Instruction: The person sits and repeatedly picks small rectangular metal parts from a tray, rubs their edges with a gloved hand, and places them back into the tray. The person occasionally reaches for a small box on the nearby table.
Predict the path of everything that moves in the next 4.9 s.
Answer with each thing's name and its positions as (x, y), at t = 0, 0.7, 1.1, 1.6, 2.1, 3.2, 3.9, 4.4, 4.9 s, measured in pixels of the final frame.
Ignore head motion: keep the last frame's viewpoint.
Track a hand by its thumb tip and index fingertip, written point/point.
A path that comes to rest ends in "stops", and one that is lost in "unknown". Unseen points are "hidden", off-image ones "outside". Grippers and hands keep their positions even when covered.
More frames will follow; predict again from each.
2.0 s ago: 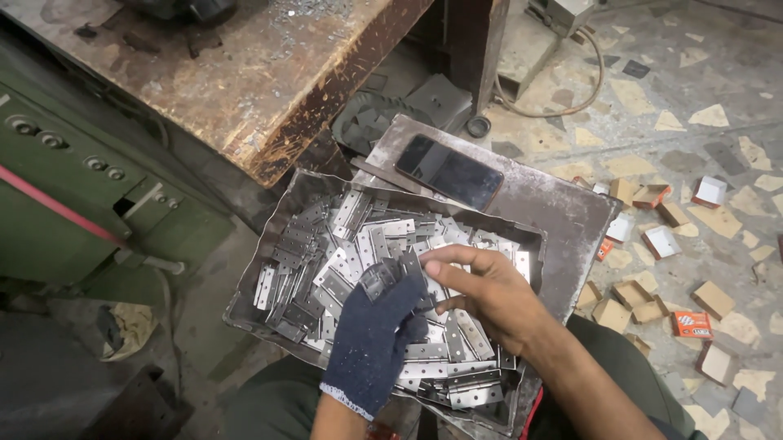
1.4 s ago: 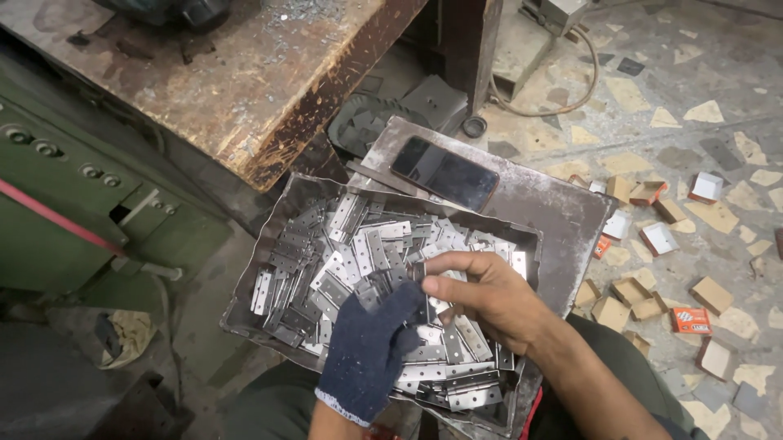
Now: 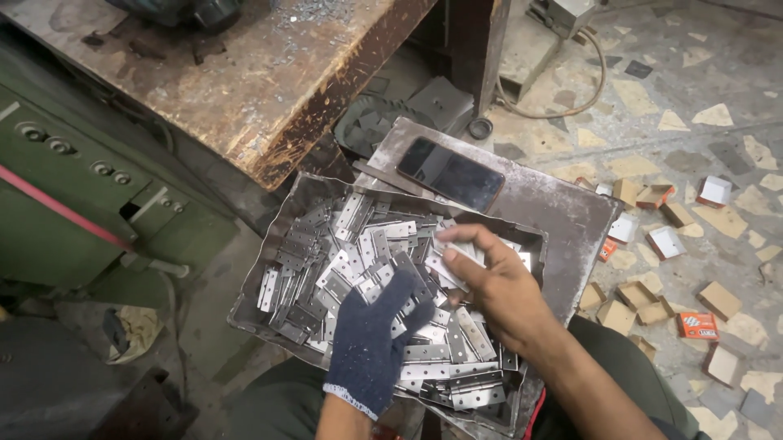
small steel hinge: (411, 279) (425, 279) (434, 262) hidden hidden hidden hidden hidden hidden
small steel hinge: hidden hidden (397, 284) (427, 265) (440, 260) (351, 226) hidden hidden hidden
left hand: (414, 296)/(416, 276) (402, 325)/(417, 265) (424, 289)/(433, 271) (424, 302)/(426, 284) (388, 280)/(401, 273) (372, 271)/(371, 259) (353, 280)/(361, 256) (350, 280)/(363, 258) (358, 276)/(367, 256)
right hand: (445, 254)/(440, 243) (432, 276)/(421, 268) (436, 270)/(426, 258) (444, 266)/(422, 257) (435, 277)/(431, 244) (357, 222)/(368, 206) (439, 370)/(441, 343) (435, 373)/(444, 343) (436, 366)/(446, 345)

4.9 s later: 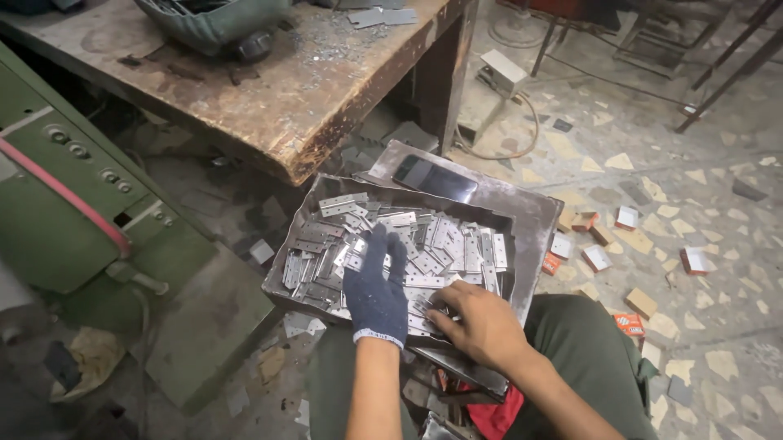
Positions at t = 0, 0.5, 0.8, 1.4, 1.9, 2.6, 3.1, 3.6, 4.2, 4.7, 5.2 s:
left hand: (376, 239)/(379, 229) (385, 243)/(389, 233) (418, 246)/(425, 242) (427, 247)/(434, 244) (430, 247)/(430, 236) (441, 251)/(440, 243) (445, 252)/(435, 249) (448, 247)/(441, 239) (452, 253)/(442, 242) (438, 258)/(437, 246) (441, 251)/(432, 247)
right hand: (435, 315)/(440, 302) (451, 277)/(446, 263) (441, 237)/(431, 237) (430, 245)/(423, 243) (431, 250)/(421, 249) (434, 256)/(426, 250) (435, 255)/(427, 251) (434, 258)/(426, 254) (431, 262)/(424, 256) (436, 260)/(426, 254) (436, 245)/(428, 243)

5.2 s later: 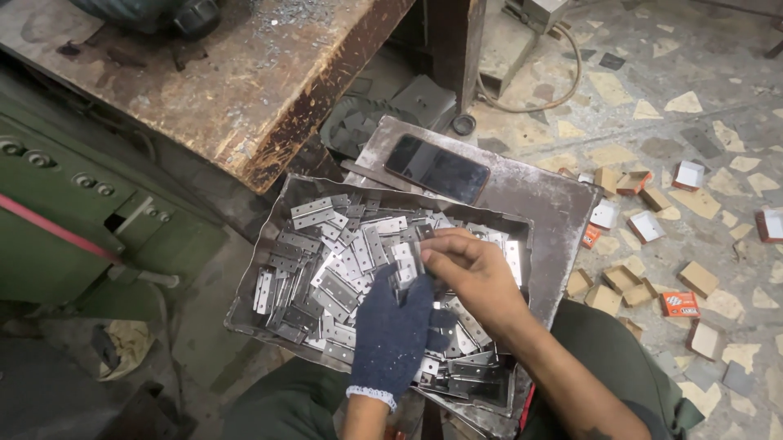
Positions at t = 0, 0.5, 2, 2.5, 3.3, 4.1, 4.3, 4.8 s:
small steel hinge: (412, 260) (420, 258) (414, 250) (419, 252) (420, 255) (444, 241) (439, 240) hidden
small steel hinge: hidden hidden hidden hidden hidden (382, 266) (389, 261) (416, 271)
left hand: (428, 277)/(421, 264) (417, 276)/(429, 282) (408, 268)/(426, 270) (423, 273)/(432, 270) (428, 282)/(428, 271) (383, 280)/(403, 275) (399, 273)/(416, 269) (402, 271)/(425, 285)
right hand: (428, 260)/(419, 255) (428, 259)/(418, 261) (422, 269)/(417, 258) (425, 260)/(425, 250) (421, 267)/(417, 258) (452, 233)/(444, 220) (443, 244)/(430, 227) (428, 259)/(416, 253)

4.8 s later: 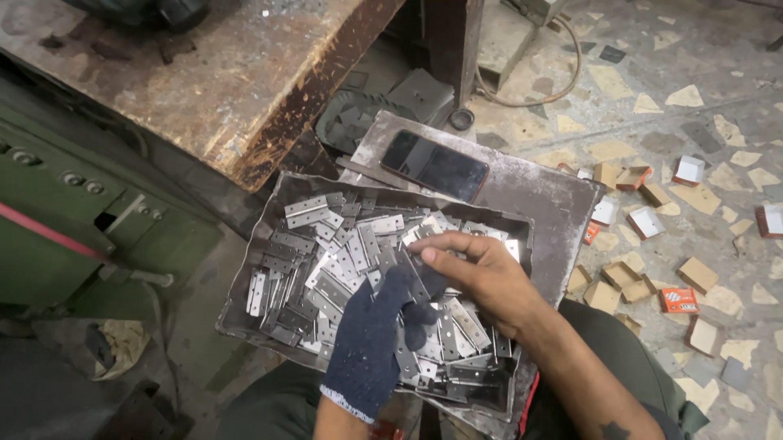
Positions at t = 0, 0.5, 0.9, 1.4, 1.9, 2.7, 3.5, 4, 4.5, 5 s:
small steel hinge: (414, 271) (416, 265) (411, 261) (410, 258) (415, 259) (419, 259) (425, 248) hidden hidden hidden
small steel hinge: hidden hidden hidden hidden hidden hidden (383, 259) (411, 268) (415, 254) (414, 254)
left hand: (399, 272)/(423, 286) (405, 268)/(420, 271) (420, 278)/(426, 264) (426, 279)/(420, 264) (427, 280)/(425, 269) (415, 280)/(422, 283) (391, 267)/(405, 270) (402, 273)/(407, 260) (406, 277)/(410, 262) (393, 272)/(400, 262)

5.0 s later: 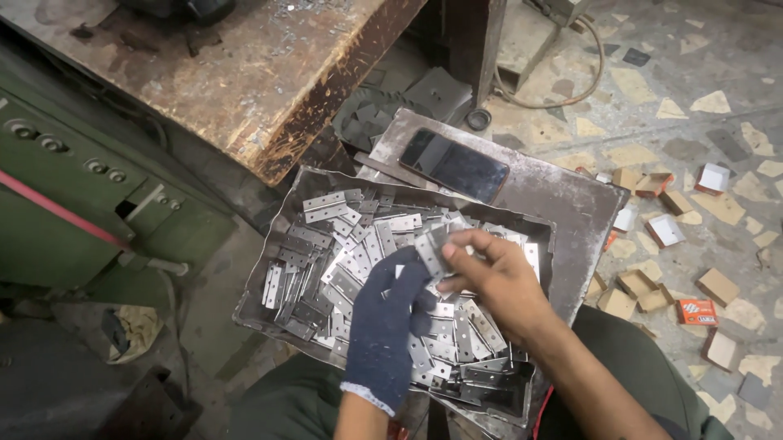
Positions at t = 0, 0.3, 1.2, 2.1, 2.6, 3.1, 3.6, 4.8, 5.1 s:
small steel hinge: (438, 249) (457, 238) hidden hidden hidden hidden hidden hidden hidden
small steel hinge: hidden (424, 322) (410, 282) (428, 272) (432, 266) (411, 256) hidden hidden hidden
small steel hinge: hidden hidden (370, 272) (391, 271) (392, 270) (373, 273) (362, 283) (397, 291) (399, 288)
small steel hinge: hidden hidden (352, 273) (362, 271) (360, 271) (341, 278) (322, 291) (355, 279) (358, 277)
left hand: (419, 266)/(425, 256) (392, 290)/(403, 255) (368, 282)/(362, 246) (392, 286)/(386, 252) (386, 276)/(365, 241) (366, 277)/(342, 248) (347, 279)/(323, 258) (385, 278)/(359, 242) (389, 278)/(371, 244)
right hand: (449, 252)/(439, 252) (468, 234)/(460, 223) (422, 295)/(415, 270) (442, 254)/(431, 264) (450, 243)/(433, 239) (447, 260)/(446, 210) (451, 260)/(453, 206) (418, 299)/(407, 294) (416, 299)/(405, 292)

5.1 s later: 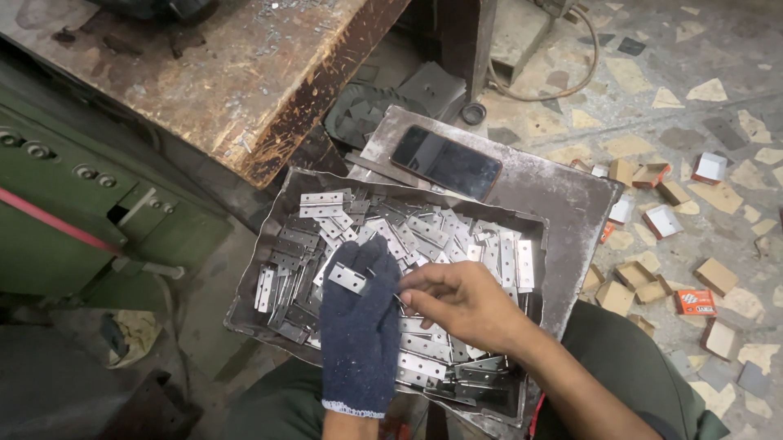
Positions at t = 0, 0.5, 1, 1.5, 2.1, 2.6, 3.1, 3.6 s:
small steel hinge: (389, 288) (403, 284) (424, 243) hidden hidden hidden hidden hidden
small steel hinge: (347, 279) (355, 278) (363, 269) (413, 261) (420, 263) (426, 263) (425, 249) (430, 251)
left hand: (379, 278)/(361, 245) (385, 289)/(385, 257) (362, 275)/(359, 245) (402, 275)/(407, 267) (424, 283)/(420, 271) (425, 278)/(418, 265) (408, 274)/(405, 258) (397, 268)/(392, 257)
right hand: (407, 299)/(396, 292) (421, 288)/(401, 267) (433, 263)/(432, 232) (422, 269)/(418, 254) (429, 272)/(418, 261) (438, 268)/(428, 258) (429, 262)/(424, 234) (436, 255)/(435, 234)

